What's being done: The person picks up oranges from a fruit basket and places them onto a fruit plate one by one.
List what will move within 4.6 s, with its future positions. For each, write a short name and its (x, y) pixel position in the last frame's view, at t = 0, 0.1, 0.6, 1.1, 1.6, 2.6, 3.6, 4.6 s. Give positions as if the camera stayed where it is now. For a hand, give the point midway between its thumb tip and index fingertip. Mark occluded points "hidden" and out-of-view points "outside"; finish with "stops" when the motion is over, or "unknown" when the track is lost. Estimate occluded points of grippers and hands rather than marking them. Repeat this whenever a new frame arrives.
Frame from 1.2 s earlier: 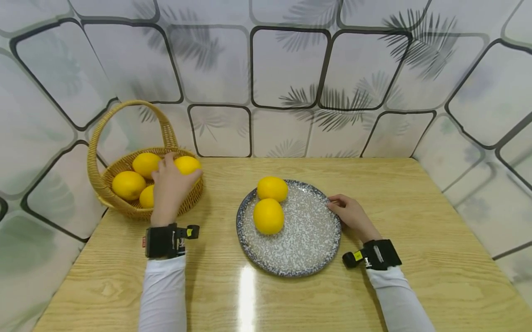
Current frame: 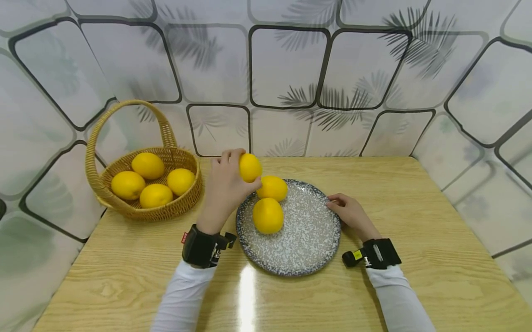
yellow-orange citrus fruit: (248, 168) (255, 170) (294, 191) (303, 203) (300, 205) (296, 211) (296, 214) (296, 216)
left hand: (252, 165) (259, 168) (299, 190) (310, 202) (307, 207) (305, 212) (307, 214) (305, 210)

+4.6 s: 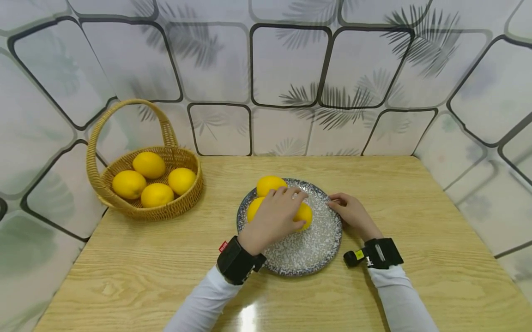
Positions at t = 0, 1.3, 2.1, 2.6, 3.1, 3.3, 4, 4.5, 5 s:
left hand: (306, 209) (278, 185) (264, 177) (260, 176) (241, 172) (232, 171) (210, 172) (210, 175) (204, 173)

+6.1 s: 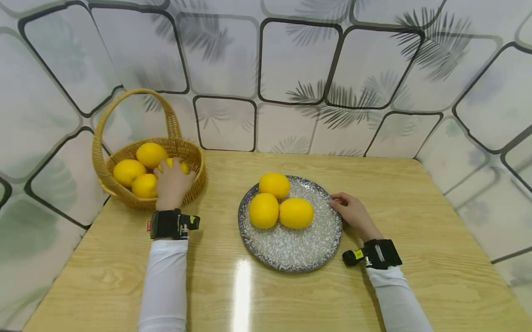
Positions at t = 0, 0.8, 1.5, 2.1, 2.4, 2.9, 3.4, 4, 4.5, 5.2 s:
yellow-orange citrus fruit: (175, 171) (178, 169) (179, 167) (179, 164) (182, 162) (191, 155) (222, 157) (272, 168) (306, 179) (315, 193)
left hand: (187, 166) (187, 166) (189, 164) (186, 160) (187, 159) (196, 152) (228, 156) (283, 168) (318, 183) (325, 193)

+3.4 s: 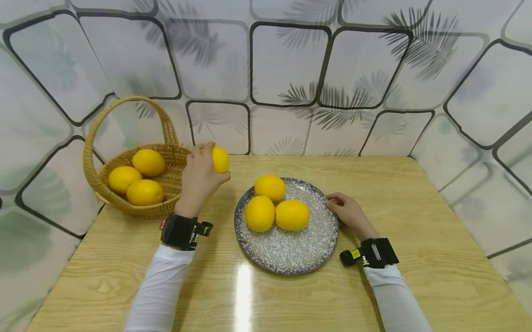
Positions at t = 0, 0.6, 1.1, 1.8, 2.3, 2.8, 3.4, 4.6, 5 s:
yellow-orange citrus fruit: (216, 160) (266, 170) (300, 180) (310, 194) (308, 195) (308, 196) stops
left hand: (222, 159) (277, 170) (311, 184) (320, 194) (319, 197) (317, 196) (317, 196) (302, 184) (286, 173)

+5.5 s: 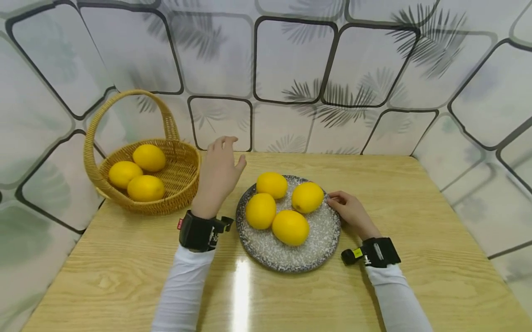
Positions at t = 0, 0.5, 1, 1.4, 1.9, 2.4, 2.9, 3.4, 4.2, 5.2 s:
yellow-orange citrus fruit: (145, 188) (145, 188) (145, 188) (145, 188) (152, 187) (159, 186) (164, 187) stops
left hand: (241, 148) (192, 146) (174, 160) (167, 169) (160, 172) (169, 179) stops

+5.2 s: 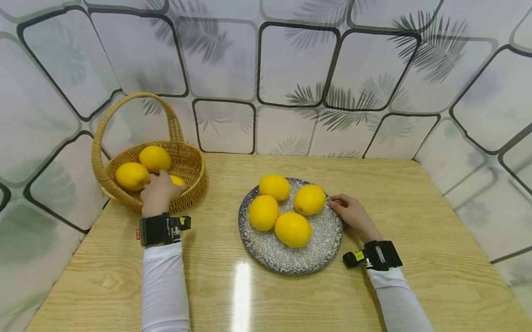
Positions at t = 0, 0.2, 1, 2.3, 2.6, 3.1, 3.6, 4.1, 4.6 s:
yellow-orange citrus fruit: (170, 186) (170, 186) (170, 187) (189, 151) (202, 148) (237, 153) (289, 179) (316, 202) (327, 219)
left hand: (177, 180) (176, 180) (175, 180) (197, 144) (211, 143) (246, 150) (299, 177) (326, 202) (338, 221)

